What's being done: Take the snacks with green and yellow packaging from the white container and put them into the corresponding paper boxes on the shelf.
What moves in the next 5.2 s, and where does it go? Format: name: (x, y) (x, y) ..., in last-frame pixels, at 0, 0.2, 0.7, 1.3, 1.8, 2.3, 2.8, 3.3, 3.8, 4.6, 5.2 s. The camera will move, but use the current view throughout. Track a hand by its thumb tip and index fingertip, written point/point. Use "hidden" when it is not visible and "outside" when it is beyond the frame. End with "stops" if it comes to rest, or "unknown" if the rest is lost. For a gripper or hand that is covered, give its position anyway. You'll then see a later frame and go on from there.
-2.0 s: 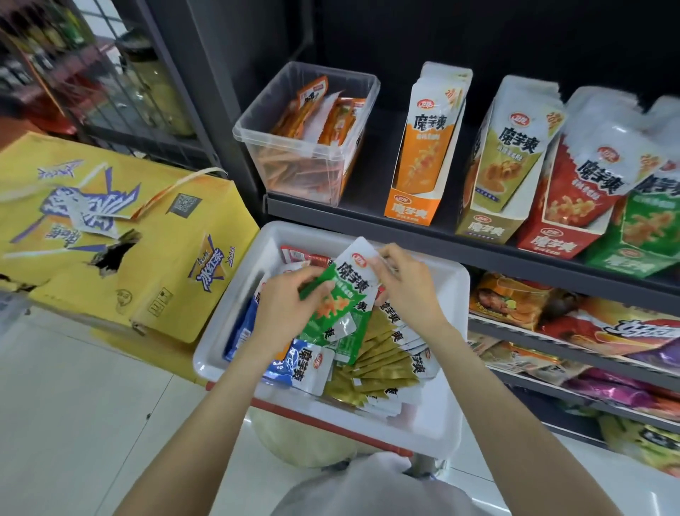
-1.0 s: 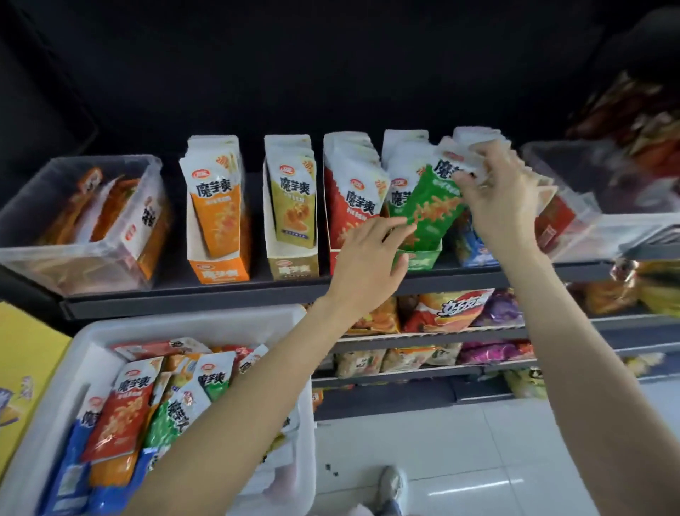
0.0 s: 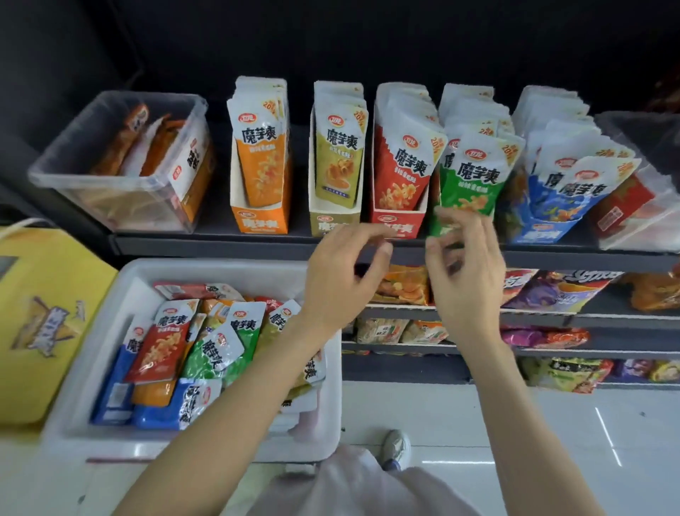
yellow snack packet: hidden (266, 338) (267, 344) (285, 311) (369, 121) (333, 154) (332, 158) (332, 158) (332, 158) hidden hidden
yellow snack packet: hidden hidden hidden hidden (256, 347) (256, 347) (256, 347) (263, 356) (253, 312) (328, 159) (305, 166)
left hand: (385, 242)/(386, 230) (259, 297)/(261, 287) (262, 365)/(256, 328) (278, 319)/(275, 316) (279, 211)/(282, 191) (318, 203)/(312, 170) (268, 267)/(271, 255) (259, 368)/(251, 336) (257, 313)/(257, 311) (323, 203)/(311, 169) (279, 224)/(277, 209)
right hand: (434, 236)/(437, 211) (321, 306)/(310, 297) (287, 317)/(274, 319) (299, 273)/(303, 262) (404, 94)/(410, 90) (344, 123)/(346, 97) (315, 277)/(313, 261) (291, 330)/(268, 323) (279, 280)/(282, 254) (354, 131)/(363, 115) (320, 245)/(315, 231)

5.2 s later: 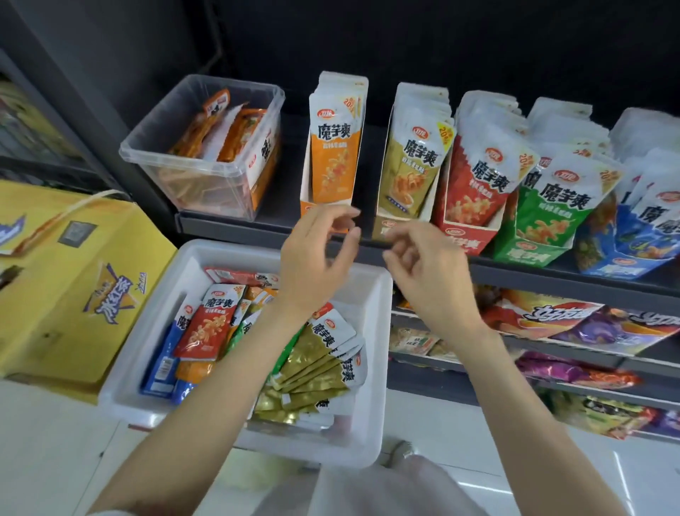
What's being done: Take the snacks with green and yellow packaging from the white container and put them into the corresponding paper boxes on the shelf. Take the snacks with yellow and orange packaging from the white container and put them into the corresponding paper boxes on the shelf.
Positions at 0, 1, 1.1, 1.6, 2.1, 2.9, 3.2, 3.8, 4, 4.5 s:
yellow snack packet: (312, 344) (329, 317) (339, 297) (483, 117) (418, 164) (415, 171) stops
green snack packet: (286, 354) (286, 354) (286, 354) (286, 354) (286, 354) (286, 354) (275, 331) (323, 305) (388, 289) outside
left hand: (353, 225)/(353, 209) (326, 325)/(317, 325) (338, 310)/(335, 301) (370, 197)/(370, 176) (384, 195)/(379, 155) (293, 341)/(284, 312) (291, 355)/(278, 319) (315, 309)/(310, 297) (365, 297)/(356, 287) (524, 234)/(521, 213)
right hand: (391, 252)/(388, 237) (344, 294)/(345, 286) (359, 273)/(365, 255) (528, 104)/(543, 92) (436, 141)/(450, 124) (320, 325)/(304, 309) (306, 307)/(285, 293) (352, 279)/(353, 265) (411, 267)/(411, 263) outside

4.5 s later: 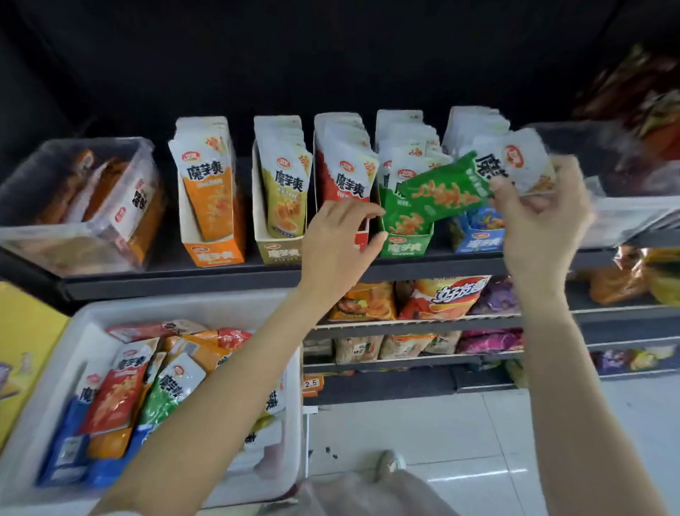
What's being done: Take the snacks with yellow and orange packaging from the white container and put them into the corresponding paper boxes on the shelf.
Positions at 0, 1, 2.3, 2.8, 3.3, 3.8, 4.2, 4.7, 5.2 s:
green snack packet: (467, 183) (411, 199) stops
yellow snack packet: hidden hidden (222, 331) (274, 229) (288, 183) (279, 190) (273, 186) stops
left hand: (382, 231)/(376, 212) (356, 246)/(359, 235) (167, 348)/(177, 344) (206, 268)/(210, 259) (258, 242)/(258, 237) (246, 238)/(247, 218) (221, 370)/(219, 352) (246, 385)/(231, 358) (236, 386)/(229, 352)
right hand: (498, 173)/(518, 166) (428, 208)/(451, 196) (242, 295)/(241, 267) (285, 218)/(290, 208) (287, 156)/(286, 133) (274, 190)/(287, 170) (236, 355)/(224, 350) (256, 354)/(244, 351) (263, 359)/(240, 343)

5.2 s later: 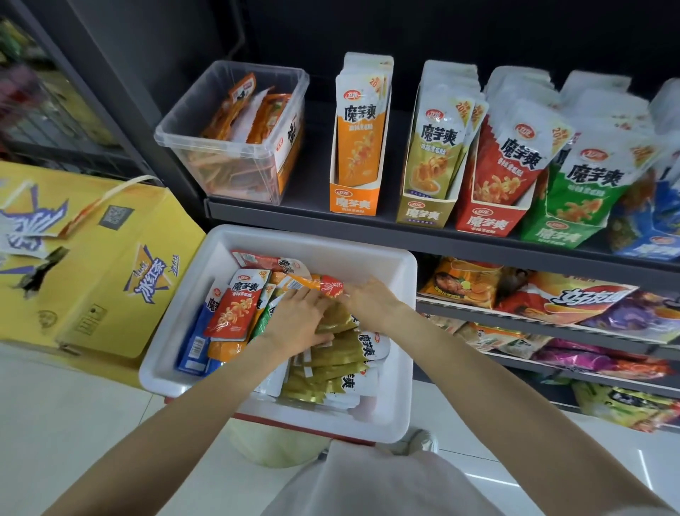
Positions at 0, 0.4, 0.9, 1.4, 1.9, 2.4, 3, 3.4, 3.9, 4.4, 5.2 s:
yellow snack packet: (336, 314) (336, 285) (382, 242) (467, 128) (442, 156) (442, 156) (442, 156) (442, 156) (442, 156) hidden hidden
yellow snack packet: hidden (343, 346) (343, 346) (343, 346) (343, 346) (329, 347) (337, 302) (362, 284) (521, 119) (436, 152) (436, 146)
left hand: (335, 332)/(331, 299) (319, 288)/(316, 289) (366, 260)/(366, 250) (414, 180)/(406, 144) (387, 185)/(388, 170) (324, 355)/(322, 325) (313, 302)/(320, 298) (336, 282)/(342, 272) (416, 187)/(414, 156) (403, 198)/(406, 189) (324, 368)/(323, 329)
right hand: (361, 315)/(340, 294) (350, 262)/(350, 260) (405, 226)/(419, 206) (501, 106)/(523, 91) (461, 173)/(483, 163) (351, 359)/(345, 329) (369, 273)/(379, 269) (396, 268)/(401, 265) (582, 87)/(578, 96) (441, 121)/(457, 94) (358, 361)/(342, 329)

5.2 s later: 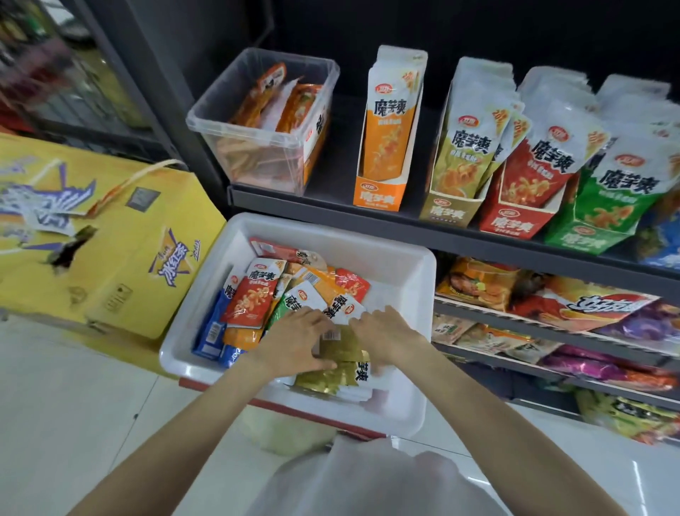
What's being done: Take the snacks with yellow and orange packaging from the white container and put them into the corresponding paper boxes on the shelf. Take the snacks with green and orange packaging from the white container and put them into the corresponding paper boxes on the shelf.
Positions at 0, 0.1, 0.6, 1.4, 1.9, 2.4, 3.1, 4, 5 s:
yellow snack packet: (343, 345) (347, 344) (381, 283) (502, 135) (470, 159) stops
orange snack packet: hidden hidden hidden hidden hidden hidden (344, 277) (391, 127) (389, 130)
left hand: (339, 360)/(338, 322) (348, 361)/(346, 324) (364, 290)/(364, 272) (442, 181)/(451, 164) (438, 186)/(443, 170) (318, 335)/(319, 310) (333, 275)/(335, 265) (375, 161)/(363, 123) (298, 336)/(295, 303)
right hand: (372, 355)/(357, 323) (377, 352)/(364, 327) (413, 251)/(425, 246) (558, 98)/(564, 92) (530, 158)/(548, 142) (350, 307)/(339, 295) (382, 256)/(365, 256) (425, 81)/(429, 71) (324, 319)/(312, 284)

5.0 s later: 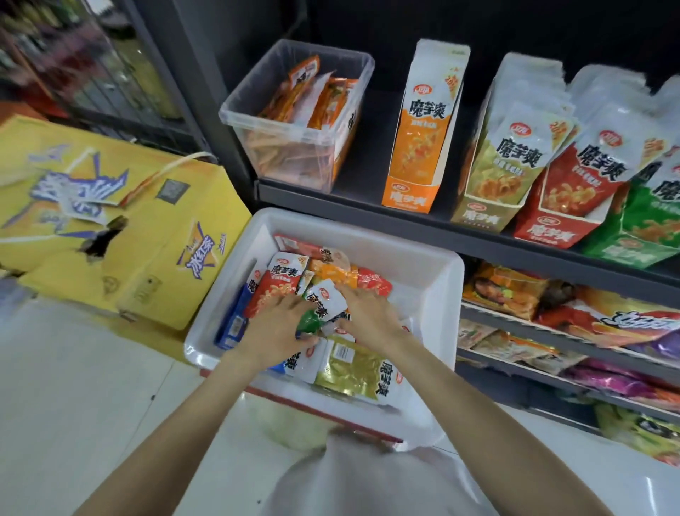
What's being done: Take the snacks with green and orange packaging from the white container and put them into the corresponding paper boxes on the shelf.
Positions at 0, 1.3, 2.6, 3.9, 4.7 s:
green snack packet: (319, 309) outside (662, 212) stops
orange snack packet: (333, 275) (333, 275) hidden (328, 287) (460, 216)
left hand: (319, 334)/(316, 301) (523, 238)/(527, 213) (451, 237)/(453, 235) (321, 305)/(320, 299) (429, 226)/(428, 219)
right hand: (345, 319)/(334, 282) outside (501, 287)/(500, 271) (336, 310)/(354, 311) (482, 208)/(487, 186)

